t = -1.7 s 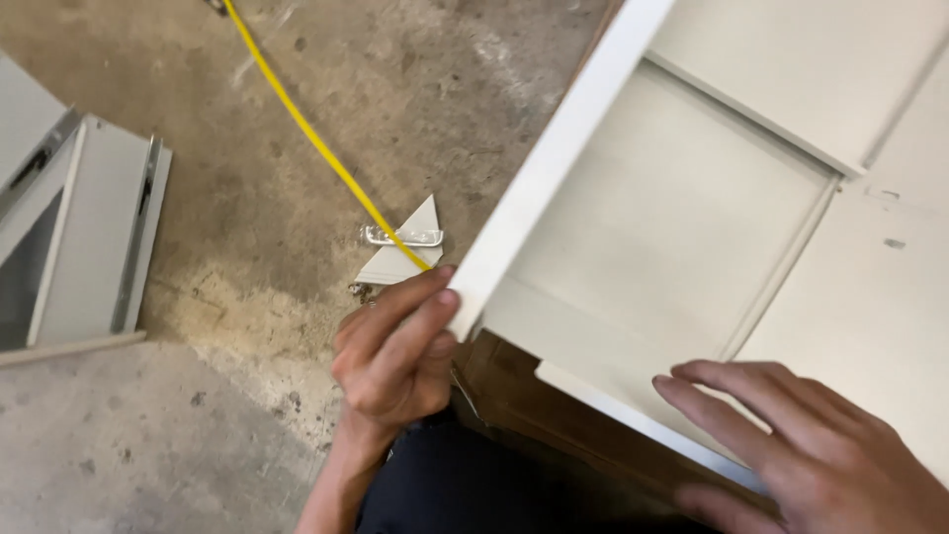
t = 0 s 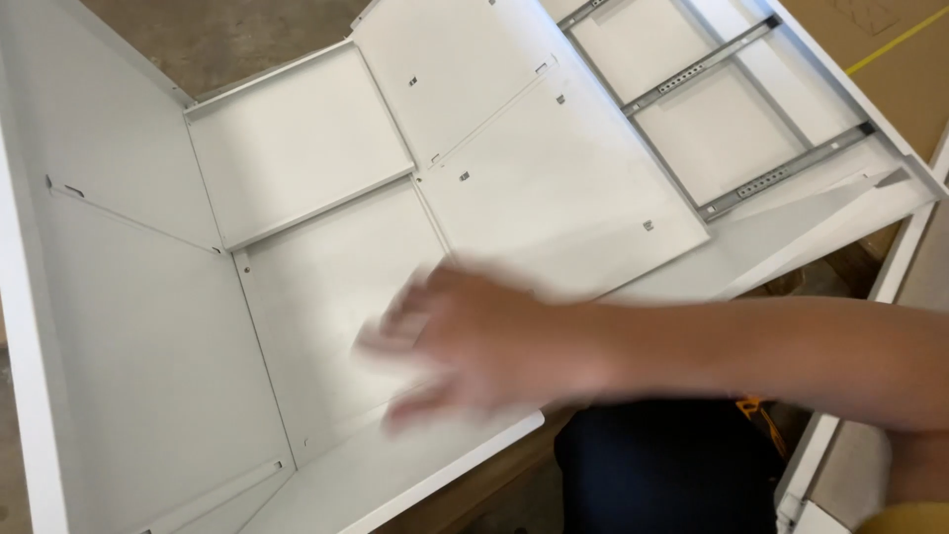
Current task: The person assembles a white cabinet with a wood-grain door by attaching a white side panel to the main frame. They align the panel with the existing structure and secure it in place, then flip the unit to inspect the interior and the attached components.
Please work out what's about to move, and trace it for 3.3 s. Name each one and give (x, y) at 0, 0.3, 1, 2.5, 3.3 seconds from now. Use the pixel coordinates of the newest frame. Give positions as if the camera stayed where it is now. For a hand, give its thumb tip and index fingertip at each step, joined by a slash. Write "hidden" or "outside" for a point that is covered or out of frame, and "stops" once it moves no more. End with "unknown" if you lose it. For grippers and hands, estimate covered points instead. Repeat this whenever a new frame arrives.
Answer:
white metal divider panel: (526, 141) (526, 141) (496, 164) (431, 163) (438, 192)
right hand: (400, 415)/(373, 339) (654, 183)/(672, 130) (518, 215)/(555, 209) (483, 193)/(481, 215) (623, 142)/(611, 91)

